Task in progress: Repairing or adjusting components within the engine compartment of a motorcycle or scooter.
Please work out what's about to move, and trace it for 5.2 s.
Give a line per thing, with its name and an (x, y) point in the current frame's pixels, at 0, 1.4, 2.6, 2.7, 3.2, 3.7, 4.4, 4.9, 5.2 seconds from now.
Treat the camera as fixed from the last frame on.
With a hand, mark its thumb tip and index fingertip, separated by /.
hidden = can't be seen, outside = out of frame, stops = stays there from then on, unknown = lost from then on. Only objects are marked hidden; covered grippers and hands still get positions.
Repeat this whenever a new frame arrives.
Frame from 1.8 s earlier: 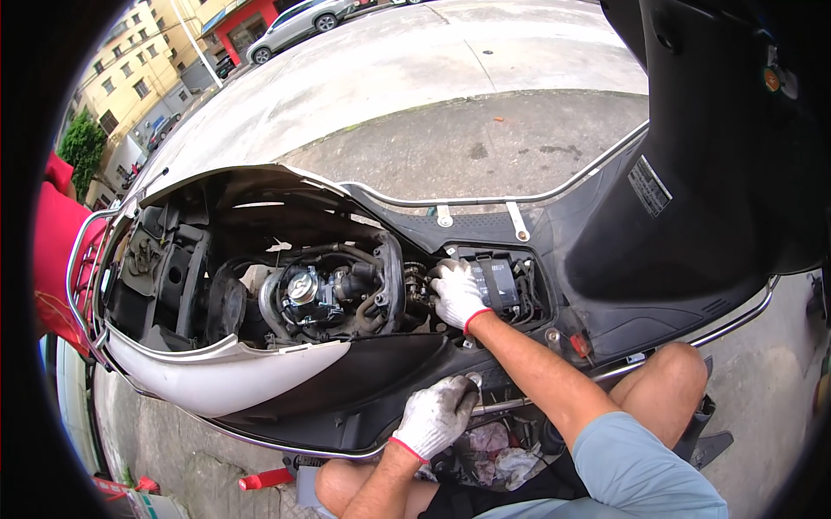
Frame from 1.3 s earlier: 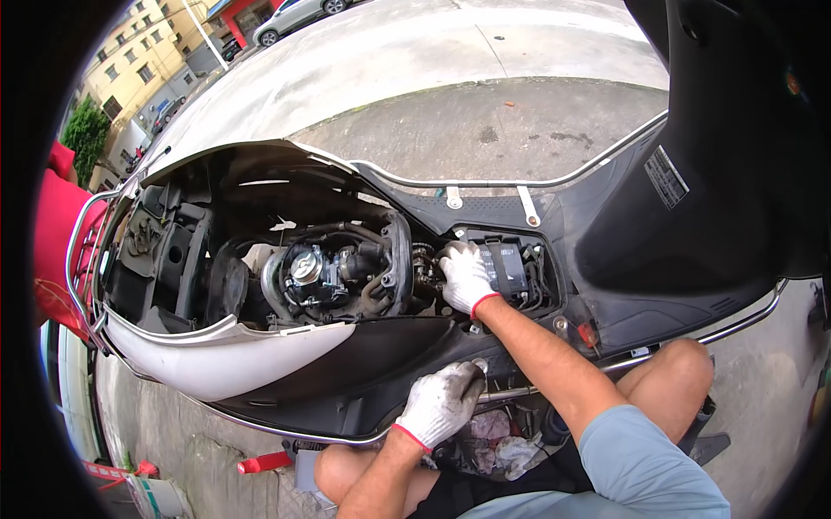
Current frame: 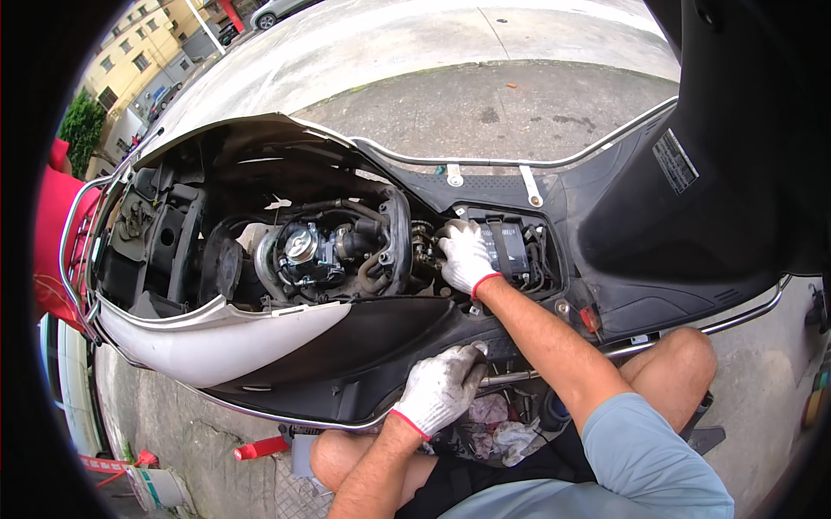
left hand: (479, 368)/(478, 360) (479, 369)/(478, 360) (473, 365)/(474, 354) (474, 364)/(474, 353) (473, 362)/(472, 353) (471, 361)/(470, 351) (467, 354)/(461, 346) (499, 414)/(500, 412) (514, 398)/(507, 407)
right hand: (445, 261)/(440, 246) (437, 261)/(438, 249) (437, 257)/(439, 243) (437, 256)/(440, 242) (440, 254)/(437, 241) (444, 254)/(440, 242) (515, 264)/(520, 254) (501, 385)/(501, 370) (487, 372)/(498, 382)

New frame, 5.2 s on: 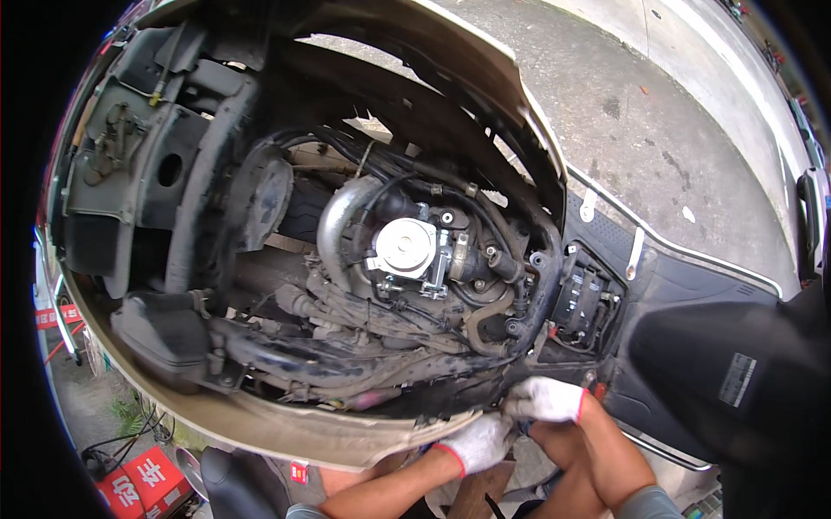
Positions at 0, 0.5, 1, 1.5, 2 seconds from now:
left hand: (514, 435)/(502, 433) (493, 438)/(489, 427) (348, 508)/(354, 503) outside outside
right hand: (507, 411)/(506, 414) (558, 468)/(554, 469) (580, 506)/(578, 511) (545, 442)/(547, 441) (511, 458)/(515, 453)

